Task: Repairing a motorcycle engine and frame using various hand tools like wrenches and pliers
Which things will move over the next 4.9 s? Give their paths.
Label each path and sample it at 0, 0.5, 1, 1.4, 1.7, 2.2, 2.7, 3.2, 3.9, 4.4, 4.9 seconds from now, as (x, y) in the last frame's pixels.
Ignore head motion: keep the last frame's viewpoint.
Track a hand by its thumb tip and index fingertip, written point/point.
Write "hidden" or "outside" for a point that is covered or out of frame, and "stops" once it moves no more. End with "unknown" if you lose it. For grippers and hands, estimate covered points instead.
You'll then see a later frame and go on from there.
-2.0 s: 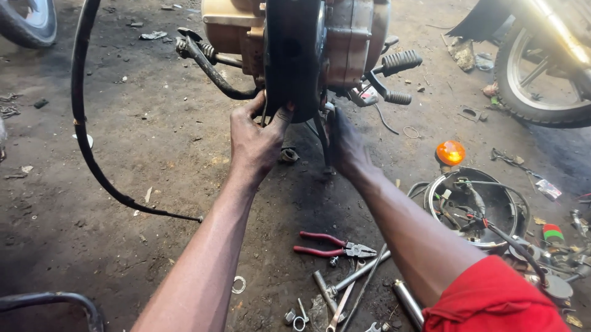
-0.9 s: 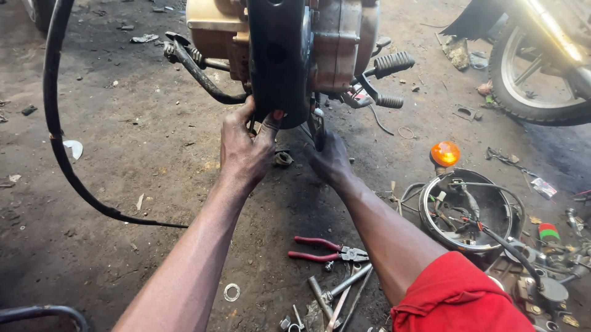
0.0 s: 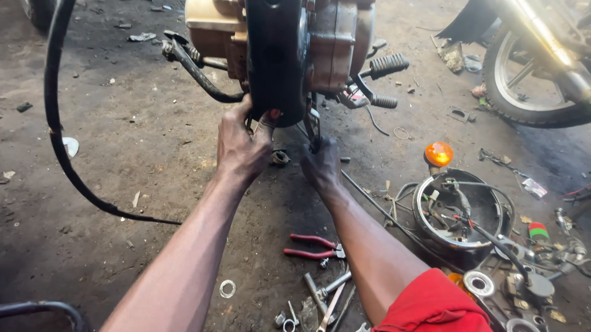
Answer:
offset double-ended ring spanner: (318, 134) (318, 138) (318, 138) (354, 133) (337, 104) (327, 91) (336, 69) (327, 96) (333, 97) (332, 96) (349, 45)
straight combination spanner: (249, 124) (251, 126) (249, 122) (217, 140) (221, 110) (233, 68) (240, 46) (240, 50) (239, 49) (243, 46) (247, 47)
left hand: (278, 103)/(274, 102) (280, 103)/(276, 101) (286, 102)/(278, 99) (217, 115)/(211, 104) (223, 84)/(224, 49) (240, 43)/(250, 12) (245, 23)/(255, 0) (244, 26)/outside (242, 32)/(248, 13) (242, 42)/(256, 15) (243, 36)/(264, 9)
right hand: (306, 147)/(308, 155) (306, 158)/(307, 163) (307, 139)/(306, 158) (343, 133)/(326, 151) (324, 107)/(316, 127) (315, 93)/(314, 112) (320, 90)/(323, 115) (307, 119)/(294, 136) (320, 112)/(307, 123) (318, 114)/(308, 128) (338, 65)/(345, 59)

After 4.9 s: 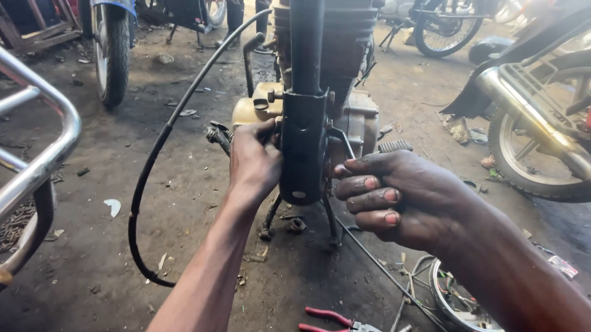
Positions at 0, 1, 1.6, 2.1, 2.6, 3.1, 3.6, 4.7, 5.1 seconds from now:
offset double-ended ring spanner: (353, 159) (345, 183) (345, 184) (369, 174) (344, 180) (349, 179) (352, 183) (344, 195) (294, 242)
straight combination spanner: (273, 148) (273, 152) (271, 150) (273, 149) (275, 147) (274, 147) (273, 147) (248, 172) (295, 252)
left hand: (271, 141)/(288, 121) (281, 141)/(290, 120) (268, 147)/(274, 119) (275, 140)/(276, 118) (274, 142)/(278, 114) (275, 144)/(278, 115) (274, 144)/(276, 116) (248, 158)/(249, 131) (285, 219)/(294, 222)
right hand: (345, 171)/(350, 169) (334, 198)/(329, 212) (325, 203)/(331, 205) (355, 176)/(357, 189) (331, 198)/(328, 204) (342, 196)/(337, 204) (338, 196)/(332, 194) (337, 197)/(325, 211) (292, 257)/(295, 272)

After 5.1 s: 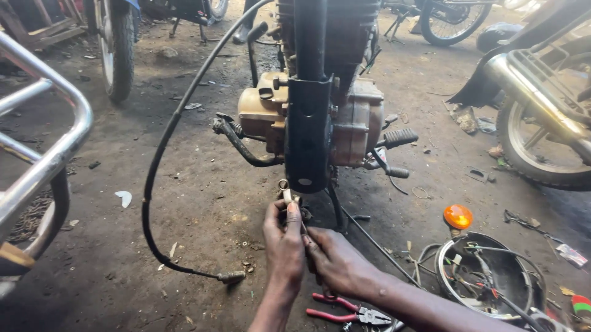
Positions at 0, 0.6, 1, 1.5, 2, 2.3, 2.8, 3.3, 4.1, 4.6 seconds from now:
offset double-ended ring spanner: (301, 226) (280, 206) (253, 168) (252, 166) (247, 159) (249, 157) (245, 160) (272, 151) (231, 149) (243, 150)
straight combination spanner: (303, 235) (320, 220) (342, 182) (341, 173) (345, 159) (339, 162) stops
left hand: (292, 204)/(301, 207) (262, 170)/(272, 170) (275, 116)/(279, 108) (290, 107)/(288, 108) (270, 128)/(280, 129) (274, 125)/(290, 134) (275, 121)/(286, 109) (275, 130)/(282, 102) (272, 130)/(283, 144) (283, 119)/(287, 110)
right hand: (300, 240)/(303, 255) (308, 221)/(308, 241) (342, 172)/(329, 197) (334, 154)/(326, 182) (346, 158)/(322, 166) (336, 164)/(320, 174) (333, 156)/(324, 168) (326, 169)/(322, 176) stops

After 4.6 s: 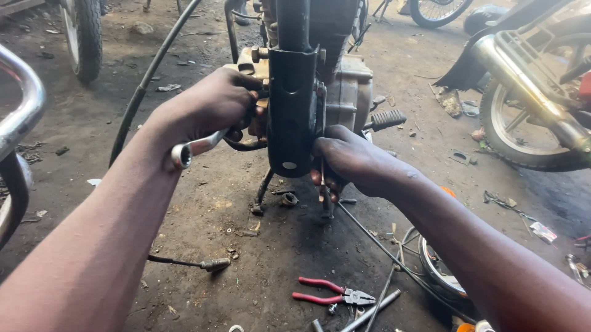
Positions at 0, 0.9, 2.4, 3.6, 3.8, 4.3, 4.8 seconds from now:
offset double-ended ring spanner: (220, 132) (223, 158) (218, 137) (225, 114) (215, 122) (243, 134) (258, 148)
left hand: (262, 97)/(267, 88) (242, 118)/(263, 89) (249, 115)/(261, 92) (255, 117)/(270, 97) (250, 103)/(261, 94) (251, 116)/(260, 90) (250, 119)/(262, 85)

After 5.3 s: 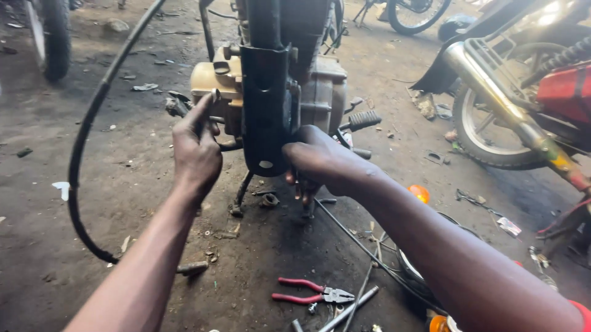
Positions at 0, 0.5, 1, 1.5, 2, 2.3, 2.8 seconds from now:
offset double-ended ring spanner: (206, 138) (188, 136) (200, 153) (215, 141) (214, 134) (207, 145) (203, 138)
left hand: (207, 121)/(217, 85) (219, 99)/(229, 75) (235, 120)/(250, 102) (235, 127)/(248, 107) (233, 126)/(243, 106) (233, 120)/(237, 102) (224, 110)/(225, 93)

